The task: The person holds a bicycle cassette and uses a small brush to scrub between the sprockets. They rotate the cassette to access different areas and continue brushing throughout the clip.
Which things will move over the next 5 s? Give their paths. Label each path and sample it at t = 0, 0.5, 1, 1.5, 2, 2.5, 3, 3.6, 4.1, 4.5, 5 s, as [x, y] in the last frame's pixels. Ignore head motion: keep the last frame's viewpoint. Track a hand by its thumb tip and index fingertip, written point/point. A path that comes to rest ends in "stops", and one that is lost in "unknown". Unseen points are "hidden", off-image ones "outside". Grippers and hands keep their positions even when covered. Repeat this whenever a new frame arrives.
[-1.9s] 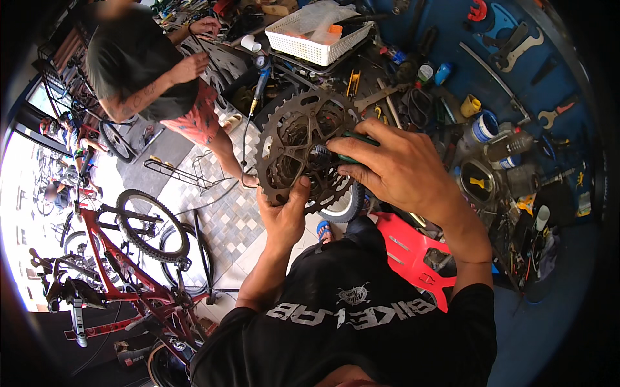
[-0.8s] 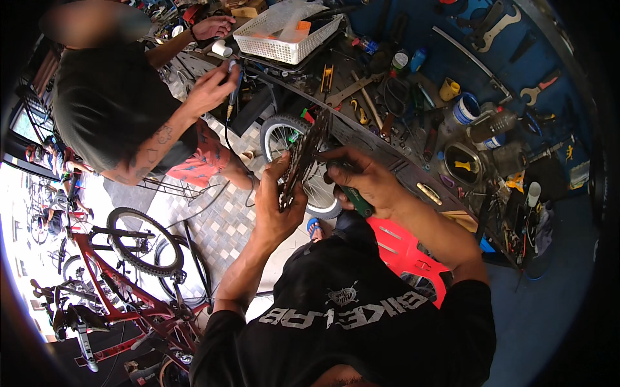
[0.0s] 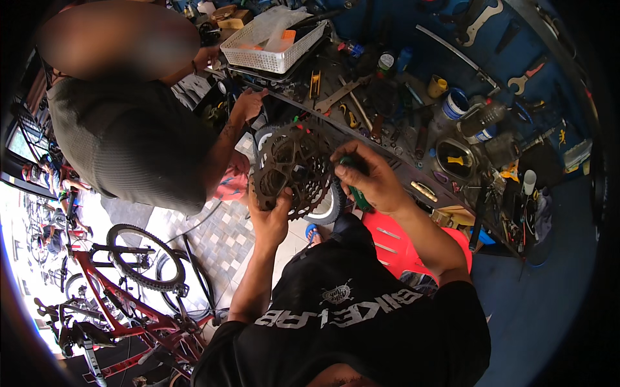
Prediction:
bicycle cassette: [294, 171] [292, 177] [284, 178] [273, 176] [270, 177] [271, 177] [282, 177] [285, 176] [267, 161] [268, 164] [273, 164]
green folding hex key set: [355, 184] [345, 164] [333, 168] [327, 174] [321, 179] [322, 177] [329, 177] [338, 186] [356, 198] [366, 195] [374, 190]
left hand: [287, 188]/[274, 175] [286, 193]/[276, 182] [280, 195]/[271, 183] [259, 196]/[251, 179] [257, 202]/[243, 178] [266, 203]/[248, 185] [277, 203]/[256, 182] [279, 201]/[256, 183] [257, 189]/[243, 172] [247, 194]/[240, 167] [250, 196]/[242, 167]
right hand: [336, 171]/[335, 161] [327, 171]/[331, 164] [315, 177]/[318, 168] [328, 188]/[310, 160] [321, 201]/[305, 181] [329, 194]/[307, 186] [336, 195]/[313, 180] [326, 202]/[310, 179] [354, 171]/[319, 165] [376, 171]/[333, 156] [386, 168]/[346, 142]

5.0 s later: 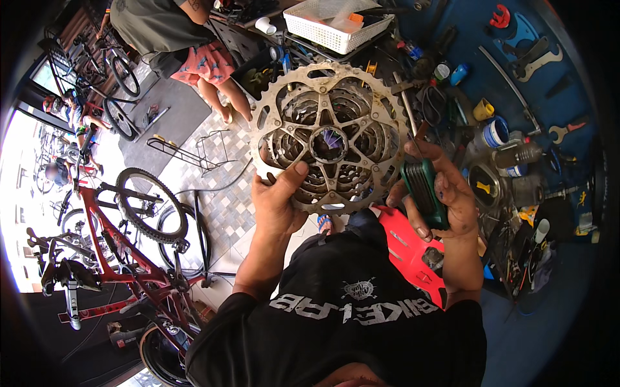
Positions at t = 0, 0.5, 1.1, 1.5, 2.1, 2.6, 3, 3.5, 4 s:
bicycle cassette: [328, 140] [331, 141] [322, 138] [308, 152] [332, 157] [354, 131] [358, 127] [360, 123] [378, 115]
green folding hex key set: [424, 193] [427, 194] [420, 196] [398, 178] [443, 147] [448, 139] [445, 142] stops
left hand: [298, 167]/[294, 135] [305, 167]/[296, 136] [308, 152]/[291, 133] [296, 162]/[287, 144] [317, 165]/[318, 153] [343, 134]/[342, 125] [348, 128]/[347, 121] [349, 123]/[350, 117] [366, 112]/[371, 108]
right hand: [443, 175]/[407, 139] [448, 172]/[416, 134] [433, 187]/[405, 152] [391, 189]/[390, 163] [441, 155]/[452, 140] [445, 145]/[455, 133] [441, 147]/[452, 136] [423, 149]/[429, 140] [426, 149]/[434, 144]

